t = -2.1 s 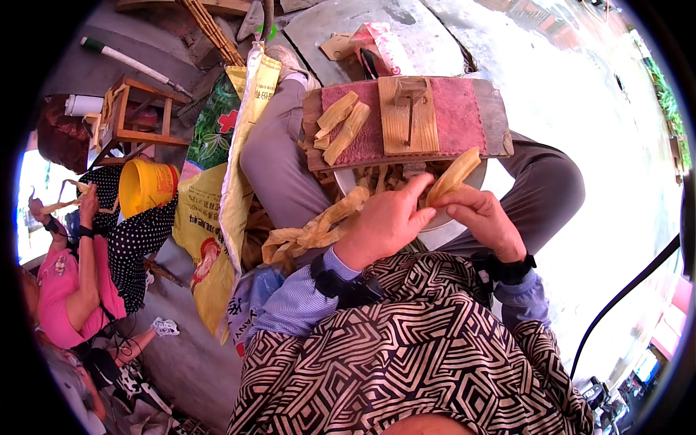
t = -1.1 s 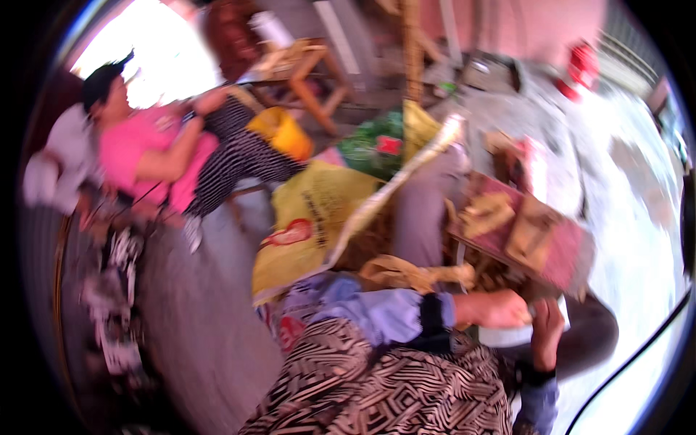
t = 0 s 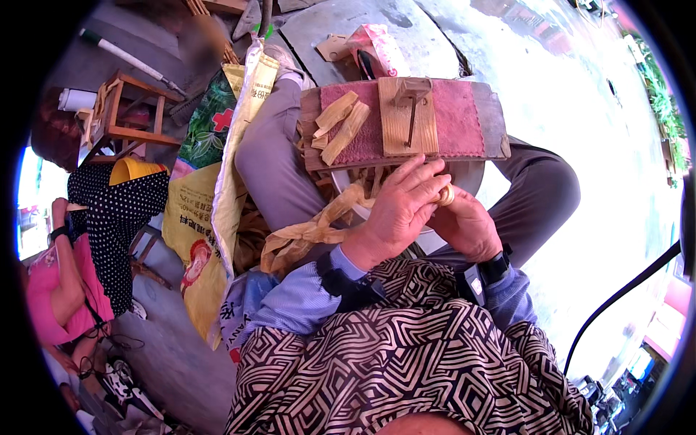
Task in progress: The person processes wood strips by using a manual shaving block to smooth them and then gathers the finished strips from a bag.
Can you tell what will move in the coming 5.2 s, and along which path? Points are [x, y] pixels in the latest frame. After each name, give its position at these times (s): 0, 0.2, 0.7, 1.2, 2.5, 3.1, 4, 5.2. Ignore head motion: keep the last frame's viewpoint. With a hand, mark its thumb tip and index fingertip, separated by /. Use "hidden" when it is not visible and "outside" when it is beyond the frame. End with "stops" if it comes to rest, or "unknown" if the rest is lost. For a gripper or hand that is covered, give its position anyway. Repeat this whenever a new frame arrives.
long tan strip: [324, 223] [327, 219] [329, 218] [330, 213] [340, 205] [358, 205] [357, 204] [427, 185]
left hand: [437, 202]/[448, 175] [446, 192]/[446, 166] [428, 200]/[433, 211] [430, 206]/[419, 205] [434, 201]/[434, 204] [442, 182]/[451, 174] [434, 169]/[428, 177] [420, 188]/[422, 195]
right hand: [445, 185]/[425, 183] [438, 184]/[430, 177] [455, 173]/[454, 168] [449, 204]/[444, 202] [423, 170]/[434, 166] [437, 165]/[435, 144] [443, 175]/[441, 168] [443, 189]/[431, 174]

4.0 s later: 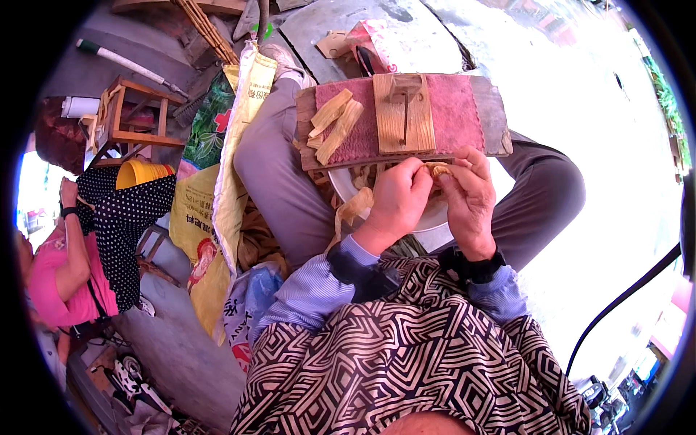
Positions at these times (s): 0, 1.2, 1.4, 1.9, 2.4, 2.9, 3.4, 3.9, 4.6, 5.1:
long tan strip: [355, 204] [424, 185] [419, 178] [431, 183] [403, 134] [372, 234] [399, 226] [431, 161] [420, 191] [333, 199]
left hand: [432, 169]/[427, 177] [416, 189]/[419, 195] [391, 166]/[395, 175] [418, 181]/[423, 187] [389, 127]/[386, 127] [421, 170]/[429, 166] [430, 150]/[445, 148] [415, 167]/[422, 150] [408, 187]/[416, 192] [411, 187]/[403, 185]
right hand: [442, 175]/[440, 167] [442, 189]/[428, 174] [473, 171]/[465, 162] [459, 180]/[456, 176] [429, 137]/[426, 132] [427, 137]/[438, 144] [435, 135]/[426, 122] [426, 153]/[415, 164] [437, 167]/[438, 160] [421, 184]/[418, 177]

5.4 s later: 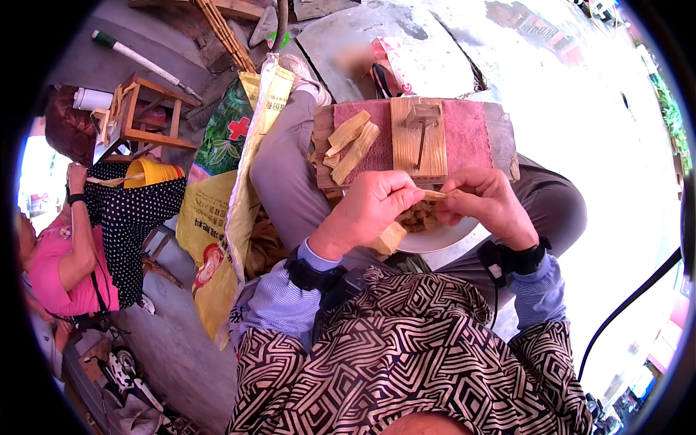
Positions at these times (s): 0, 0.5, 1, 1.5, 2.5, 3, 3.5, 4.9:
long tan strip: [389, 235] [384, 232] [382, 209] [368, 211] [426, 165] [434, 196] [428, 210] [437, 204]
left hand: [418, 195]/[412, 203] [419, 192]/[414, 201] [404, 156]/[405, 159] [380, 155]/[381, 154] [405, 185]/[409, 158] [431, 213]/[440, 202] [420, 217]/[428, 194] [421, 224]/[425, 218]
right hand: [450, 200]/[445, 200] [457, 180]/[450, 172] [445, 157]/[441, 154] [458, 165]/[448, 156] [453, 189]/[445, 184] [435, 195]/[431, 178] [428, 205]/[411, 208] [445, 213]/[441, 192]

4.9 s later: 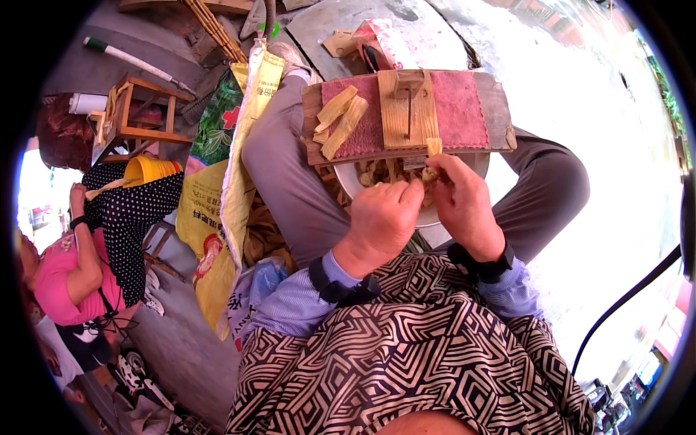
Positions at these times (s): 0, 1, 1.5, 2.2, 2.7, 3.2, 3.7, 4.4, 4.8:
long tan strip: [430, 174] [395, 217] [369, 177] [410, 220] [443, 140] [427, 173] [414, 182] [423, 155] [429, 174]
left hand: [414, 195]/[417, 188] [413, 182]/[418, 194] [394, 127]/[394, 126] [431, 166]/[444, 167] [445, 159]/[455, 155] [414, 176]/[430, 151] [404, 163]/[409, 160] [421, 168]/[423, 149] [416, 188]/[420, 162]
right hand: [439, 183]/[433, 162] [451, 182]/[445, 177] [437, 124]/[434, 118] [433, 125]/[450, 136] [436, 133]/[430, 118] [425, 166]/[408, 179] [452, 153]/[454, 150] [454, 159]/[445, 160] [455, 167]/[447, 179]

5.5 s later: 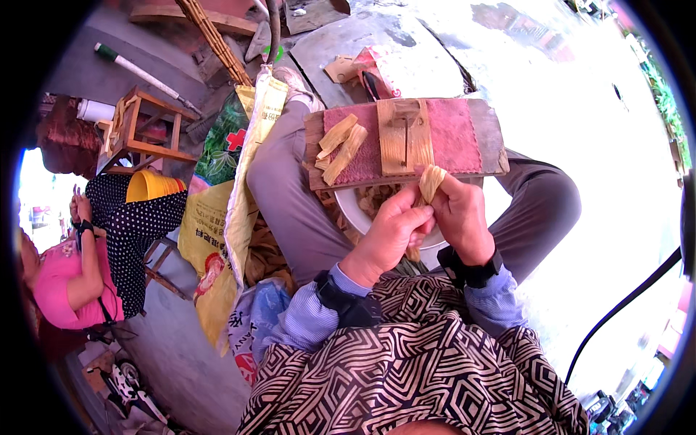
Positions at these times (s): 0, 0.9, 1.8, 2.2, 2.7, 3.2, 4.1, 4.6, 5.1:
long tan strip: [430, 185] [424, 196] [423, 202] [402, 159] [387, 163] [410, 239] [425, 208] [426, 187] [427, 206]
left hand: [428, 199]/[439, 197] [426, 208]/[422, 177] [407, 214]/[408, 207] [393, 166]/[398, 165] [378, 164]/[375, 167] [419, 205]/[422, 218] [424, 215]/[426, 188] [414, 195]/[421, 199] [413, 218]/[406, 213]
right hand: [426, 187]/[419, 172] [418, 203]/[412, 198] [429, 203]/[424, 188] [431, 158]/[428, 154] [431, 165]/[428, 152] [416, 237]/[420, 240] [423, 202]/[407, 199] [431, 193]/[433, 183] [436, 227]/[436, 189]

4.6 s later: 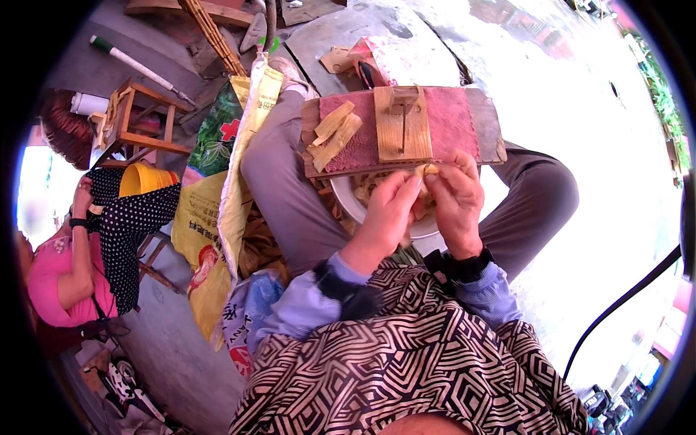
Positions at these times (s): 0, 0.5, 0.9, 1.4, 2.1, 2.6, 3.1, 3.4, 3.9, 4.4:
long tan strip: [425, 174] [426, 193] [429, 198] [408, 149] [408, 184] [451, 201] [429, 192] [423, 193] [422, 182] [425, 195]
left hand: [412, 181]/[420, 186] [411, 205]/[405, 200] [414, 205]/[399, 208] [391, 152]/[389, 162] [403, 178]/[406, 180] [437, 193]/[449, 191] [415, 195]/[424, 175] [432, 200]/[427, 171] [414, 178]/[421, 189] [406, 203]/[405, 201]
right hand: [430, 180]/[432, 170] [436, 213]/[436, 176] [439, 205]/[438, 175] [439, 145]/[433, 144] [414, 173]/[416, 165] [436, 205]/[420, 201] [423, 188]/[417, 196] [422, 192]/[408, 185] [434, 181]/[433, 174] [439, 193]/[435, 171]

